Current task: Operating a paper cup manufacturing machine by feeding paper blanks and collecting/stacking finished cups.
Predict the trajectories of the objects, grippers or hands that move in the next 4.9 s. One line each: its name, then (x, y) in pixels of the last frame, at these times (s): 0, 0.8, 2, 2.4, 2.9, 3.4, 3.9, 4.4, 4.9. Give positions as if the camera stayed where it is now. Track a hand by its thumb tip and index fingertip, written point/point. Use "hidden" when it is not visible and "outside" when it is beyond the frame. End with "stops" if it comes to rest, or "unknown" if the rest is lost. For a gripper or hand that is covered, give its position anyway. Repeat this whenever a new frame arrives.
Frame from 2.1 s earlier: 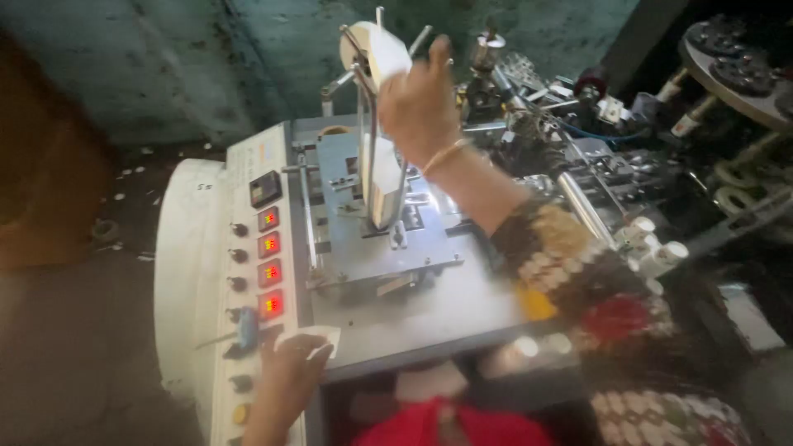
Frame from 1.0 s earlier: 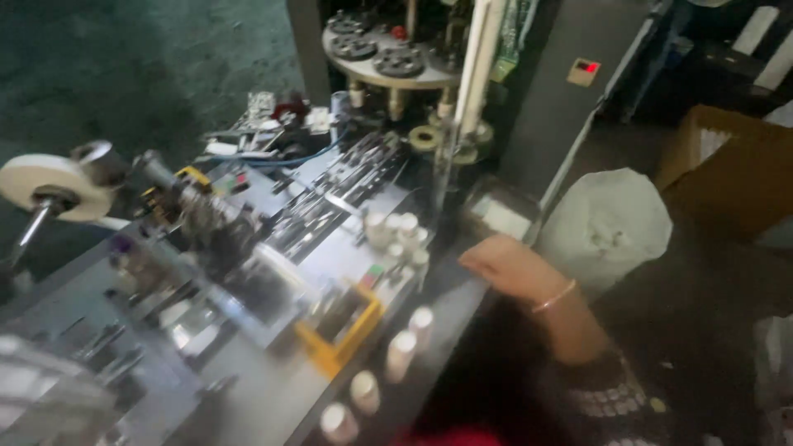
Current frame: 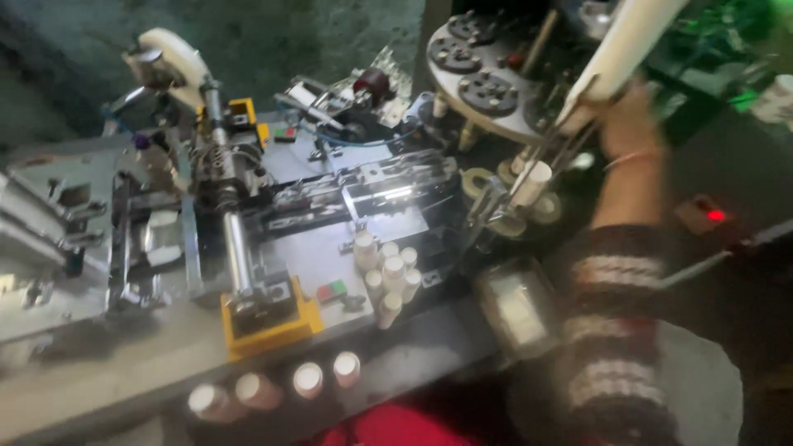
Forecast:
thick stack of printed paper cup blanks: outside outside outside outside outside outside outside outside (139, 355)
tall stack of nested paper cups: (626, 43) (368, 420) (317, 442) (285, 428) stops
left hand: (108, 443)/(104, 423) (301, 435)/(310, 435) outside outside outside outside outside outside (123, 341)/(147, 324)
right hand: (579, 95)/(608, 66) (410, 435)/(401, 410) outside/(304, 421) outside/(317, 444) outside outside outside outside (174, 409)/(159, 396)

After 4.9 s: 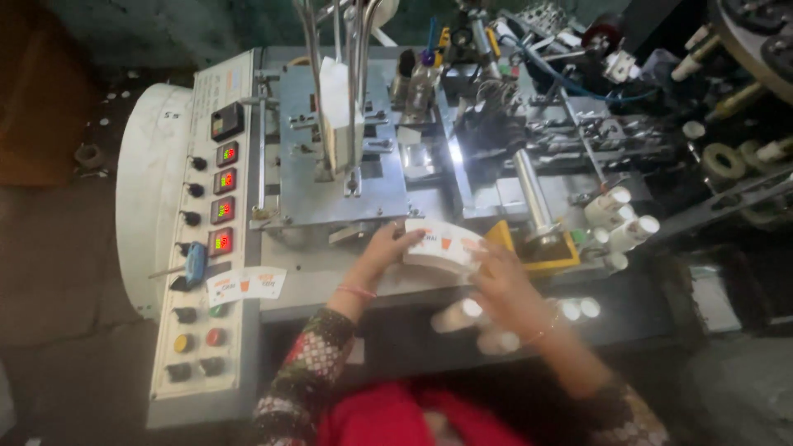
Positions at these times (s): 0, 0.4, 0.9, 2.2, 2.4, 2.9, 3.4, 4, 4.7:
bundle of printed paper cup blanks: hidden hidden (430, 277) (357, 304) (376, 293) (343, 279) (320, 275) stops
thin bundle of printed paper cup blanks: hidden hidden hidden hidden hidden (439, 222) (420, 234) (384, 272) (352, 307)
left hand: (420, 234)/(419, 225) (421, 233)/(407, 239) (430, 297)/(436, 297) (373, 320)/(361, 326) (362, 295)/(359, 294) (344, 275)/(341, 273) (372, 292)/(378, 295) (346, 363)/(352, 363) (353, 319)/(360, 323)
right hand: (474, 300)/(472, 286) (449, 255)/(448, 232) (456, 299)/(457, 289) (368, 317)/(383, 303) (394, 287)/(395, 288) (450, 250)/(456, 231) (434, 269)/(421, 259) (375, 356)/(378, 348) (354, 312)/(370, 309)

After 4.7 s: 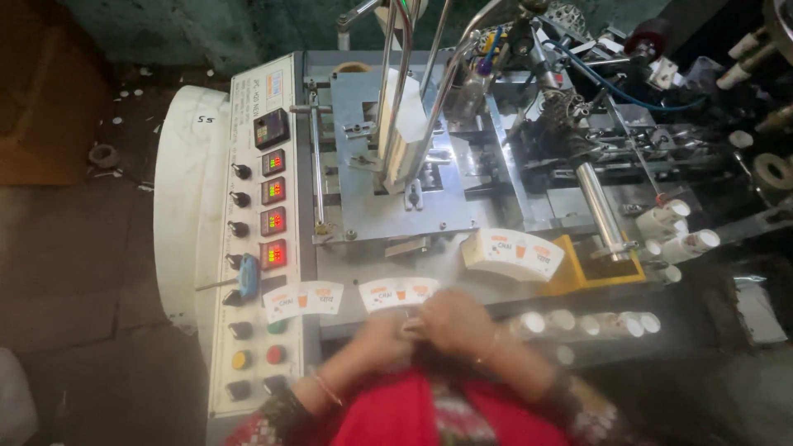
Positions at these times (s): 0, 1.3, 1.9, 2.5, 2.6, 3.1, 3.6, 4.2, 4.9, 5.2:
thin bundle of printed paper cup blanks: (411, 322) (432, 334) (427, 358) (419, 332) (412, 309) hidden hidden hidden hidden hidden
thin bundle of printed paper cup blanks: hidden hidden hidden hidden hidden hidden (508, 248) (478, 294) (428, 353) (427, 350)
left hand: (414, 335)/(419, 338) (447, 353)/(449, 355) (445, 376)/(436, 366) (434, 350)/(437, 330) (424, 322)/(415, 315) (404, 316)/(388, 282) (410, 306)/(407, 298) (452, 327)/(453, 327) (443, 379)/(440, 374) (438, 361)/(431, 338)
right hand: (417, 327)/(430, 324) (453, 360)/(459, 352) (451, 365)/(446, 353) (420, 328)/(430, 319) (425, 321)/(422, 291) (464, 278)/(461, 269) (512, 272)/(517, 250) (486, 319)/(492, 303) (456, 368)/(448, 354) (428, 335)/(447, 329)

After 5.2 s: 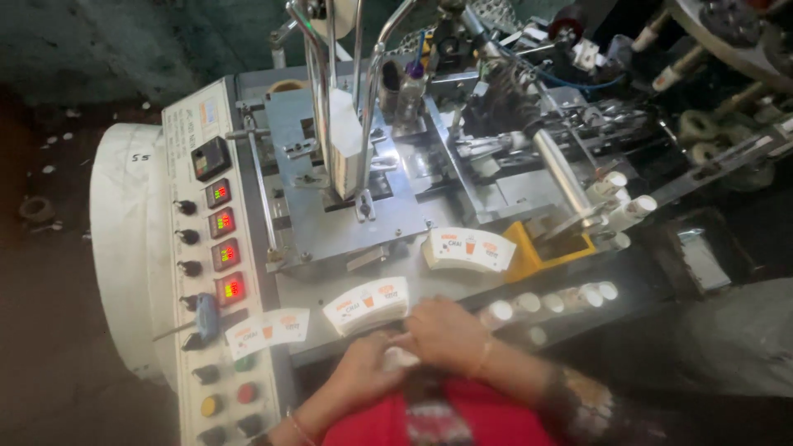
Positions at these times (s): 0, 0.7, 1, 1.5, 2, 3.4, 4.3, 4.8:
thin bundle of printed paper cup blanks: (399, 358) (366, 301) hidden hidden hidden hidden hidden hidden
thin bundle of printed paper cup blanks: hidden hidden hidden (434, 272) (396, 337) hidden hidden hidden
left hand: (412, 367)/(403, 344) (374, 310)/(364, 296) (368, 320)/(351, 293) (381, 312)/(384, 318) (408, 336)/(419, 325) (377, 322)/(363, 298) (390, 326)/(369, 285) (353, 325)/(361, 293)
right hand: (396, 344)/(416, 334) (382, 299)/(385, 289) (434, 271)/(436, 262) (460, 290)/(442, 282) (413, 340)/(419, 333) (388, 329)/(381, 284) (392, 331)/(387, 253) (389, 347)/(382, 267)

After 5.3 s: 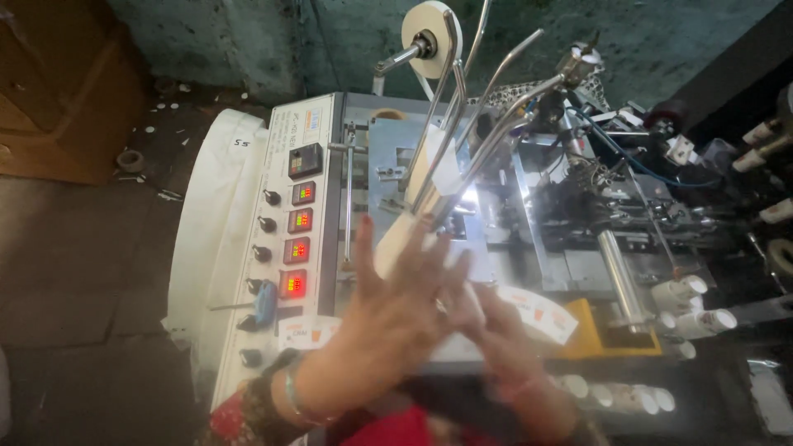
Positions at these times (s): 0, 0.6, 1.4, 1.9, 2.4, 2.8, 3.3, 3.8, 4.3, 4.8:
bundle of printed paper cup blanks: (415, 258) (421, 267) (442, 149) stops
thin bundle of printed paper cup blanks: hidden hidden hidden hidden (491, 324) (474, 346) (462, 345) (387, 324) (393, 383) (436, 443)
left hand: (453, 305)/(451, 260) (398, 263)/(384, 223) (387, 273)/(382, 280) (440, 216)/(434, 211) (465, 320)/(455, 310) (451, 359)/(458, 356) (439, 369)/(447, 362) (376, 357)/(384, 336) (387, 415)/(393, 394) outside
right hand: (443, 321)/(442, 301) (434, 299)/(434, 284) (465, 234)/(463, 215) (525, 322)/(524, 304) (514, 343)/(505, 323) (562, 326)/(554, 314) (520, 360)/(525, 355) (521, 371)/(524, 369) (458, 397)/(465, 387) (498, 445)/(496, 436)

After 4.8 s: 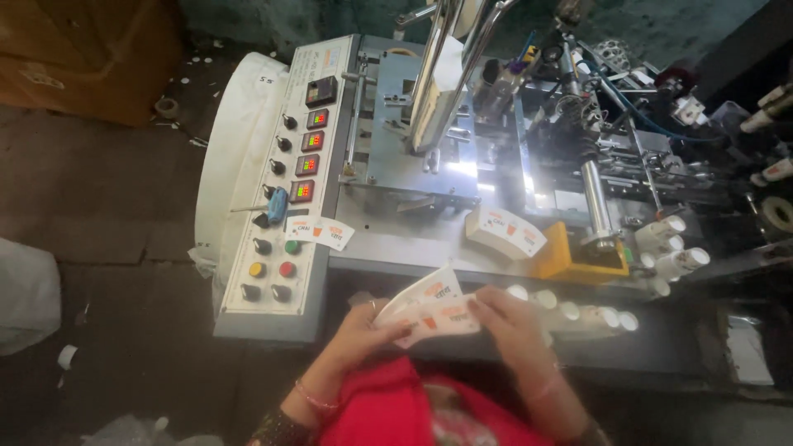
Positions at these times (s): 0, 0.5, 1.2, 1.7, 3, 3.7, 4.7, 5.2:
thin bundle of printed paper cup blanks: (421, 306) (418, 325) (425, 268) (415, 243) (410, 273) (408, 242) (408, 234) (408, 234)
thin bundle of printed paper cup blanks: hidden hidden hidden hidden hidden hidden (417, 285) (405, 296)
left hand: (407, 329)/(412, 316) (403, 347)/(407, 329) (407, 280)/(410, 272) (402, 253)/(401, 247) (412, 288)/(421, 292) (397, 224)/(393, 221) (426, 300)/(424, 296) (407, 306)/(413, 300)
right hand: (475, 306)/(475, 303) (469, 324)/(472, 321) (447, 272)/(437, 260) (433, 247)/(430, 246) (405, 285)/(420, 284) (500, 233)/(504, 219) (438, 296)/(433, 284) (406, 288)/(418, 288)

